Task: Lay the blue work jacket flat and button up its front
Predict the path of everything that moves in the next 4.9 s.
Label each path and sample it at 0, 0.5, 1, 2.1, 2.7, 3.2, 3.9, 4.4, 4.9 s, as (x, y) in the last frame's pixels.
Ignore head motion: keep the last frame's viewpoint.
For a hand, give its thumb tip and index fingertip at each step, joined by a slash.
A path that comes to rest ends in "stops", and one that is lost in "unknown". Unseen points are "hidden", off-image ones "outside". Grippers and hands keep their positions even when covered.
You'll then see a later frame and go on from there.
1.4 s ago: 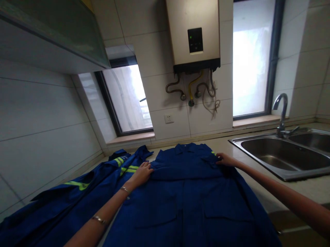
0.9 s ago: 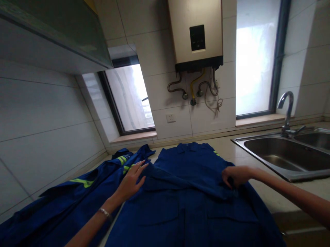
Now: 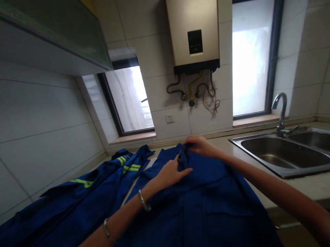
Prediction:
blue work jacket with yellow stripes: (186, 192) (185, 191) (184, 191) (186, 190) (188, 187) (188, 186) (190, 184) stops
right hand: (190, 149)/(184, 145) (212, 161)/(202, 151) (169, 215)/(162, 212) (232, 161)/(232, 152) (201, 165)/(202, 161) (211, 151)/(211, 146) (205, 156)/(206, 155) (196, 163)/(192, 160) (191, 162)/(189, 162)

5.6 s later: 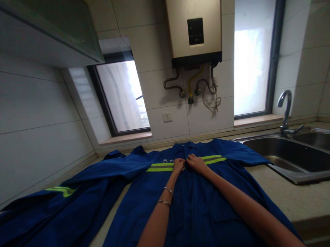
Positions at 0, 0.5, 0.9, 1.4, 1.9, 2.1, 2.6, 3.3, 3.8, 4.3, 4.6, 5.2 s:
blue work jacket with yellow stripes: (188, 191) (188, 189) (188, 190) (188, 189) (189, 193) (188, 193) (188, 193) (189, 194) (192, 196) (192, 205) (193, 207) (193, 208)
left hand: (184, 161)/(186, 162) (185, 159)/(186, 159) (185, 159)/(186, 158) (187, 156)/(189, 155) (189, 173)/(187, 175) (187, 173)/(186, 174) (189, 168)/(185, 169) (190, 167)/(188, 169) (197, 179)/(190, 183) (192, 194)/(190, 198) (194, 193)/(190, 197) (194, 189)/(190, 195)
right hand: (189, 163)/(188, 162) (189, 162)/(188, 162) (189, 161)/(188, 162) (190, 157)/(189, 156) (191, 162)/(190, 161) (189, 172)/(188, 171) (192, 174)/(190, 174) (193, 171)/(192, 173) (197, 168)/(196, 167) (192, 188)/(190, 187) (199, 200)/(197, 199) (197, 197)/(195, 197)

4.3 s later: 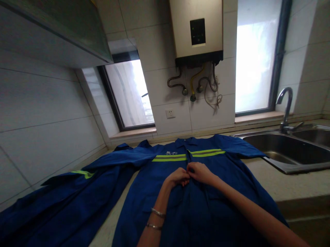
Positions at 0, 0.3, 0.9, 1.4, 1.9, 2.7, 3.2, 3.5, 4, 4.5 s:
blue work jacket with yellow stripes: (190, 186) (191, 187) (191, 188) (191, 188) (192, 191) (193, 196) stops
left hand: (191, 178)/(189, 181) (193, 177)/(189, 180) (193, 174)/(189, 178) (192, 170)/(190, 175) (197, 186)/(192, 193) (192, 195)/(198, 191) (198, 189)/(199, 192) (199, 185)/(201, 190) (202, 181)/(205, 185) (207, 178)/(210, 182)
right hand: (191, 173)/(189, 172) (197, 182)/(195, 181) (194, 180)/(193, 180) (194, 178)/(194, 174) (200, 176)/(199, 173) (206, 186)/(199, 185) (204, 197)/(202, 199) (204, 194)/(200, 192) (205, 186)/(205, 186) (216, 202)/(218, 202)

